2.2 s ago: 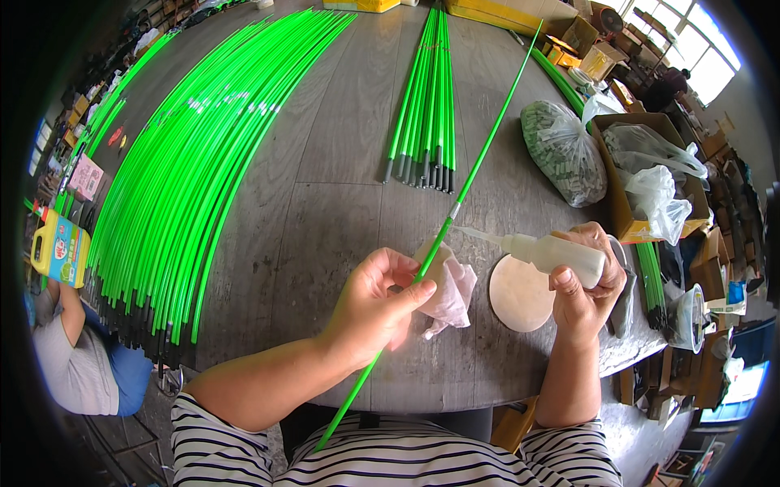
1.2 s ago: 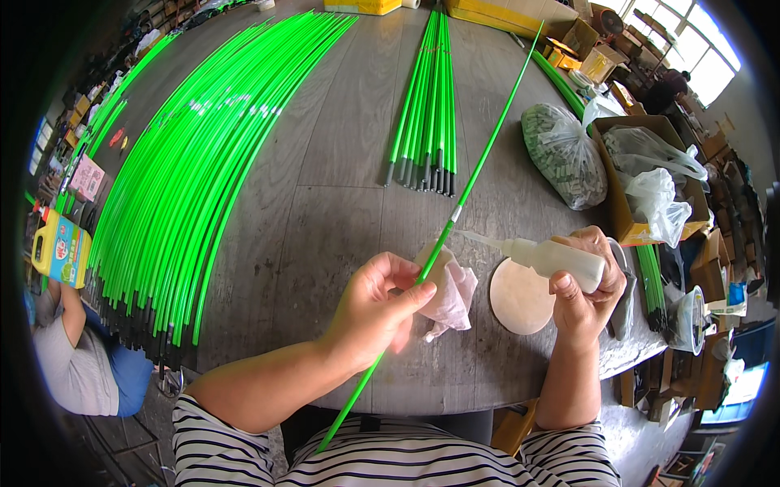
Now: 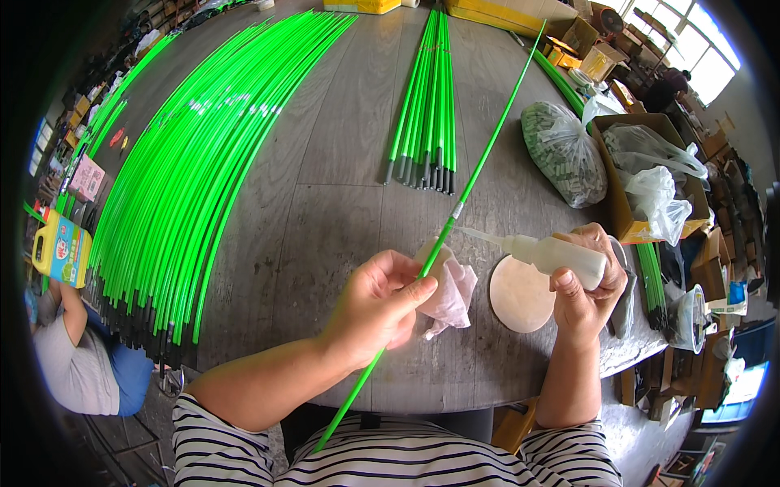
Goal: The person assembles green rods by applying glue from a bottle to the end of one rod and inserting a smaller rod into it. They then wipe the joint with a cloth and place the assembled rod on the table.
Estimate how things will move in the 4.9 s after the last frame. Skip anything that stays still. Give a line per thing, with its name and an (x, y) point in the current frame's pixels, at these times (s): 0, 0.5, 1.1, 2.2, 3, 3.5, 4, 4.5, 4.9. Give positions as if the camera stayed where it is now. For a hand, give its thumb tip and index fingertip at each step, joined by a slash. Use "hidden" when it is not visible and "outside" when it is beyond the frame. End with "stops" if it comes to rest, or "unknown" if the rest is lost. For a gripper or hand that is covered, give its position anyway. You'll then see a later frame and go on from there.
green rod with silver sleeve: (450, 223) (449, 219) hidden (465, 231) (487, 261) (483, 265) (475, 270) (467, 273) (466, 269)
translucent glue bottle with nozzle: (560, 252) (565, 247) (567, 207) (556, 217) stops

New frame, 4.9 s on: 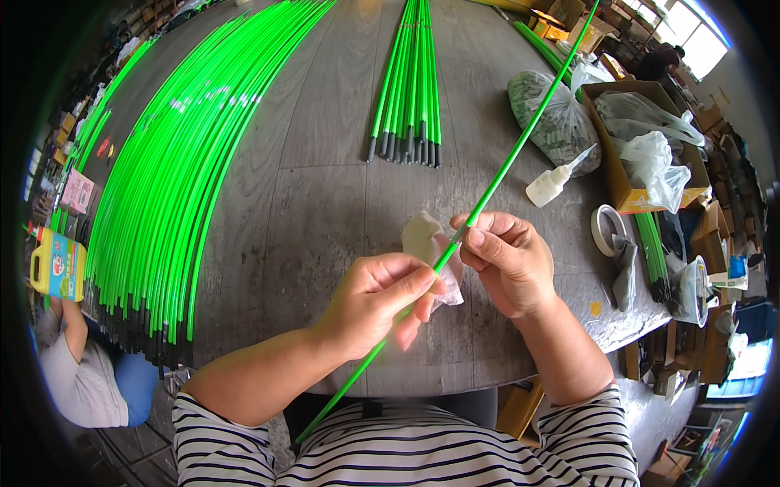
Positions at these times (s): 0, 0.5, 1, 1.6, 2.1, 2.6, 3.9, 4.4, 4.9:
green rod with silver sleeve: (455, 242) (461, 244) (461, 253) (453, 254) (466, 275) (461, 266) (453, 262) (436, 229) (441, 235)
pale pink cloth: (428, 248) (428, 248) (428, 248) (428, 248) (428, 248) (428, 248) (428, 248) (440, 248) (436, 223)
left hand: (427, 271)/(442, 292) (424, 265)/(442, 304) (435, 269)/(402, 322) (436, 264)/(409, 317) (437, 285)/(400, 335) (446, 282)/(419, 329) (437, 283)/(416, 328) (409, 253)/(411, 297) (425, 272)/(439, 280)
right hand: (478, 233)/(464, 228) (482, 238)/(471, 233) (476, 249)/(465, 241) (468, 247)/(456, 242) (483, 271)/(465, 260) (474, 258)/(460, 258) (461, 253)/(456, 253) (454, 267)/(462, 268) (469, 249)/(458, 246)

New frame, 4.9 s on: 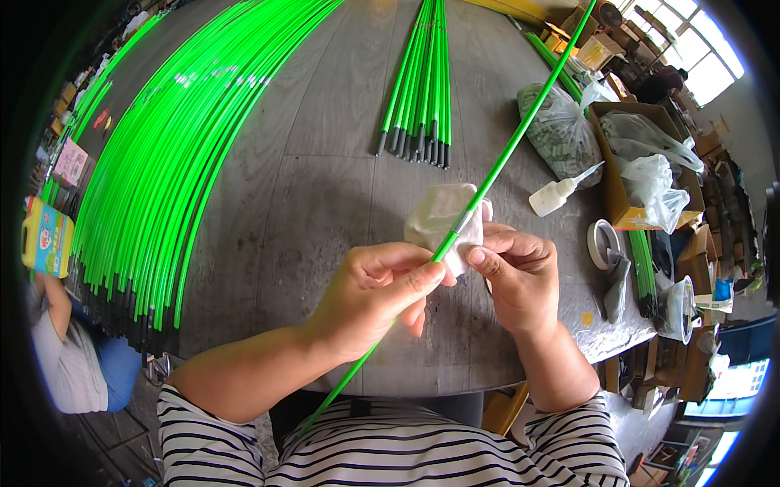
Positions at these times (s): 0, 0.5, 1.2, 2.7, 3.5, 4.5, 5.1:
green rod with silver sleeve: (453, 235) (458, 238) (470, 253) (470, 243) (460, 233) (447, 203) (469, 235)
pale pink cloth: (446, 223) (446, 219) (448, 231) (455, 223) (468, 220) (440, 267) (440, 262)
left hand: (435, 271)/(448, 280) (446, 286)/(453, 281) (448, 299)/(429, 298) (439, 287)/(436, 288) (430, 275)/(439, 302) (409, 244)/(423, 283) (434, 266)/(439, 310)
right hand: (479, 252)/(468, 247) (482, 264)/(478, 247) (474, 266)/(484, 255) (480, 254)/(481, 248) (477, 250)/(482, 246) (442, 257)/(446, 253) (459, 254)/(444, 256)

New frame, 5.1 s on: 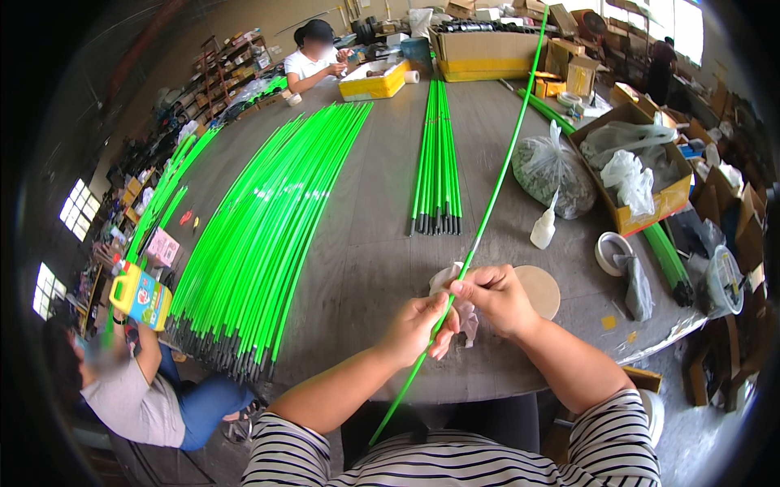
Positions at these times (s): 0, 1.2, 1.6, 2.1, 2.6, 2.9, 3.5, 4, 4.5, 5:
green rod with silver sleeve: (463, 272) (424, 149) hidden hidden hidden hidden hidden hidden hidden hidden
green rod with silver sleeve: hidden hidden hidden hidden hidden hidden (311, 242) (448, 253) (462, 279) (460, 281)
left hand: (443, 296)/(454, 326) (411, 203)/(409, 192) (435, 218)/(432, 196) (433, 232)/(436, 210) (402, 225)/(397, 206) (309, 251)/(305, 253) (315, 242)/(324, 261) (438, 272)/(444, 254) (447, 302)/(457, 282) (448, 302)/(457, 284)
right hand: (456, 284)/(450, 289) (487, 247)/(482, 247) (488, 245)/(483, 245) (485, 248)/(482, 248) (490, 246)/(487, 247) (484, 245)/(483, 248) (484, 249)/(487, 251) (482, 256)/(484, 261) (470, 265)/(467, 277) (465, 271)/(465, 284)

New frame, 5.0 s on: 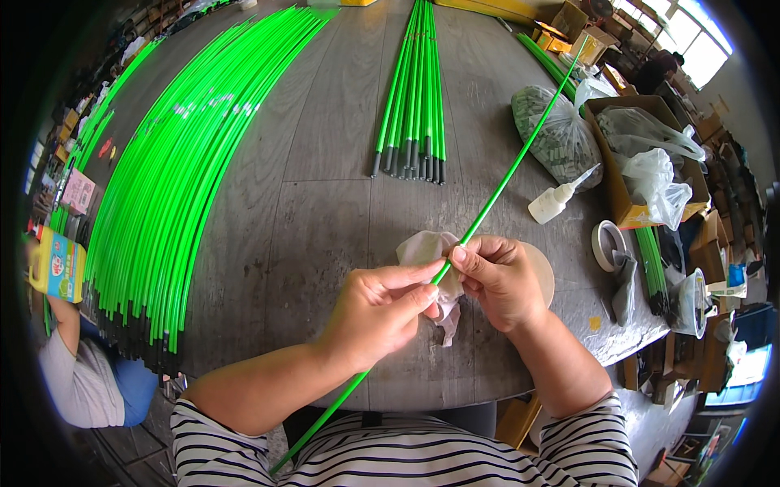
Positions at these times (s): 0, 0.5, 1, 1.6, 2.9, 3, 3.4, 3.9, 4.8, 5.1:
translucent glue bottle with nozzle: (551, 202) (551, 202) (551, 202) (551, 202) (561, 233) (561, 234) (556, 234) (551, 244) stops
green rod with silver sleeve: (450, 261) (457, 249) (447, 226) (433, 214) (430, 212) (430, 211) (428, 210) (431, 214) stops
left hand: (431, 291)/(444, 263) (430, 290)/(444, 264) (418, 276)/(431, 248) (406, 263)/(417, 234) (414, 272)/(418, 236) (414, 273)/(418, 236) (413, 271)/(417, 236) (416, 272)/(424, 241) stops
right hand: (459, 247)/(455, 265) (472, 230)/(453, 240) (536, 200)/(521, 221) (586, 176)/(600, 182) (562, 249)/(564, 218) (562, 252)/(568, 222) (571, 246)/(561, 222) (555, 258)/(556, 232) (550, 259)/(550, 235) (549, 260)/(550, 237)

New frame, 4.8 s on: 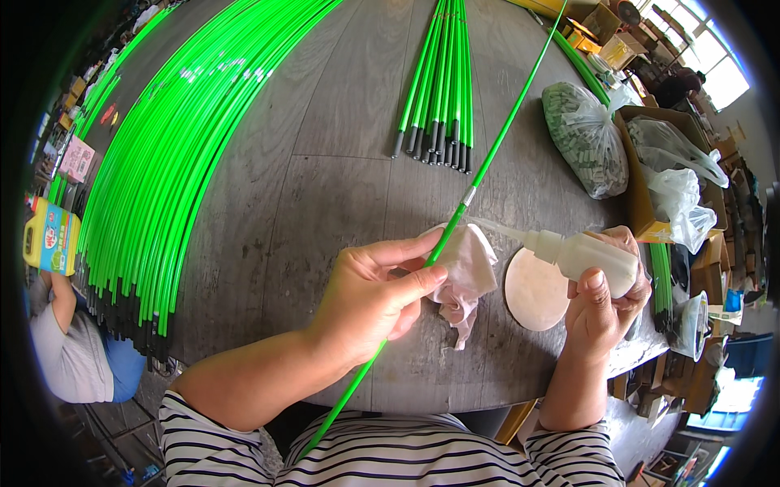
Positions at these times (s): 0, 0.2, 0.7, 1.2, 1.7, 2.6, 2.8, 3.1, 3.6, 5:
translucent glue bottle with nozzle: (584, 258) (585, 257) (585, 261) (585, 262) (587, 263) (588, 264) (587, 265) (587, 265) (588, 263) (605, 239)
left hand: (441, 273)/(448, 233) (442, 273)/(450, 233) (443, 272)/(451, 238) (444, 270)/(452, 241) (444, 271)/(453, 245) (444, 270)/(454, 248) (442, 272)/(453, 249) (443, 272)/(455, 252) (433, 260)/(447, 252) (421, 241)/(445, 268)
right hand: (588, 273)/(585, 245) (587, 275)/(585, 247) (588, 277)/(584, 247) (588, 279)/(584, 248) (592, 279)/(587, 250) (593, 281)/(587, 251) (595, 281)/(586, 252) (594, 280)/(587, 251) (593, 281)/(588, 251) (621, 246)/(608, 226)

